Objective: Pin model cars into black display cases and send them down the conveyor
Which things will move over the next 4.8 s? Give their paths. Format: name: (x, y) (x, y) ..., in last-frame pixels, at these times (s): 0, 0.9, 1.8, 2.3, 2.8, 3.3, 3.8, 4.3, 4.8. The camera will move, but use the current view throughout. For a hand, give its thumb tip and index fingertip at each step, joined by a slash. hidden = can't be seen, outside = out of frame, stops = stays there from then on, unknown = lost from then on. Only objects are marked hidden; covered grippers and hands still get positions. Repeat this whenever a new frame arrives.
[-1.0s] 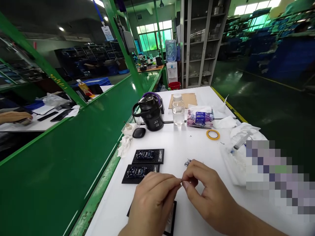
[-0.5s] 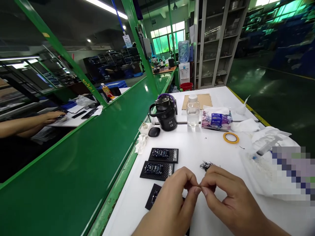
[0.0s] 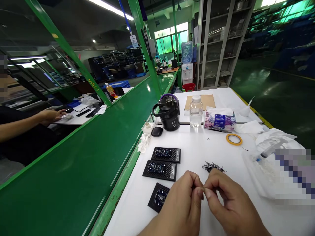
model car on black display base: (160, 198) (160, 198) (173, 212) (168, 211) (162, 212) (163, 210) (171, 211) (166, 208) (167, 207)
left hand: (199, 186)/(200, 194) (165, 178)/(170, 178) (165, 209)/(171, 209) (162, 203)/(161, 193) (163, 208)/(163, 195) (162, 207)/(161, 194) (164, 202)/(159, 184) stops
right hand: (206, 186)/(210, 198) (200, 193)/(196, 188) (186, 230)/(175, 213) (185, 228)/(171, 211) (189, 231)/(172, 211) (185, 232)/(169, 210) (189, 228)/(171, 210) (189, 229)/(171, 209) (185, 226)/(174, 213)

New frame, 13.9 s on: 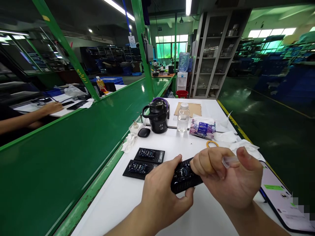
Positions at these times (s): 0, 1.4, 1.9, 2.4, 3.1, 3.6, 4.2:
model car on black display base: (186, 175) (134, 223) (135, 192) (141, 185) stops
model car on black display base: (149, 155) (149, 155) (149, 155) (155, 152) (160, 141) (140, 222) (143, 182)
clear glue syringe: (230, 161) (231, 158) (238, 153) (232, 154) stops
left hand: (184, 185)/(183, 158) (121, 227)/(143, 193) (127, 193)/(135, 160) (161, 161)/(163, 146) (166, 150)/(168, 135) outside/(153, 206) (133, 194)/(125, 159)
right hand: (249, 139)/(227, 177) (237, 148)/(227, 150) (234, 150)/(246, 143) (209, 172)/(204, 175) (210, 169)/(205, 169) (214, 170)/(205, 165) (194, 177)/(192, 178)

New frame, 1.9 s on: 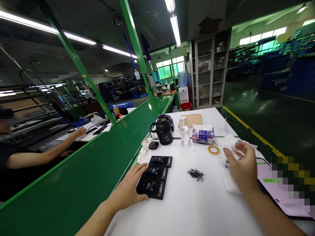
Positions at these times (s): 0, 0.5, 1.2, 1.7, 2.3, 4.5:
model car on black display base: (150, 187) (154, 180) stops
model car on black display base: (160, 161) (164, 160) (168, 150) (157, 221) (156, 188) (159, 186)
left hand: (144, 195)/(148, 167) (170, 167)/(170, 155) (172, 156)/(172, 144) (156, 231)/(165, 203) (149, 196)/(141, 167) (182, 216)/(182, 215)
right hand: (225, 149)/(236, 142) (211, 173)/(207, 176) (212, 170)/(208, 171) (215, 170)/(207, 166) (194, 174)/(193, 176) unknown

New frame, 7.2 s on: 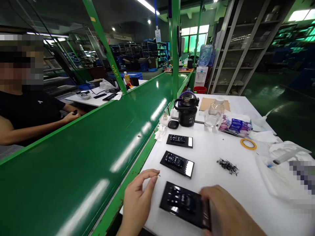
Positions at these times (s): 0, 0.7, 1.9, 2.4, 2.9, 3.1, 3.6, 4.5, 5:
model car on black display base: (185, 204) (173, 199) (168, 198) (167, 198) (170, 200) (171, 200) (173, 201) (171, 201) (169, 198)
left hand: (155, 175)/(156, 175) (167, 202)/(172, 204) (164, 193)/(161, 187) (166, 194)/(164, 187) (166, 194)/(164, 187) (166, 194)/(165, 186) (166, 191)/(161, 178) (165, 191)/(161, 177) (165, 192)/(161, 175)
right hand: (215, 227)/(200, 205) (185, 220)/(173, 201) (177, 217)/(168, 196) (179, 218)/(169, 201) (182, 220)/(171, 198) (182, 219)/(170, 199) (186, 221)/(175, 201) (186, 220)/(172, 199) (185, 222)/(171, 200)

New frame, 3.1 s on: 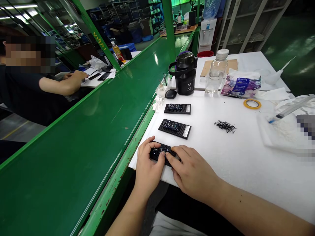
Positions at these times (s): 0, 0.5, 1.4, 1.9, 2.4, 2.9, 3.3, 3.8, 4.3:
left hand: (161, 152)/(160, 147) (162, 150)/(157, 141) (161, 150)/(157, 140) (161, 151)/(157, 139) (159, 148)/(156, 137) (161, 151)/(157, 139) stops
right hand: (175, 168)/(165, 155) (179, 169)/(169, 156) (179, 168)/(167, 155) (178, 170)/(166, 156) (176, 169)/(167, 158) (176, 170)/(167, 157) (176, 172)/(170, 161) unknown

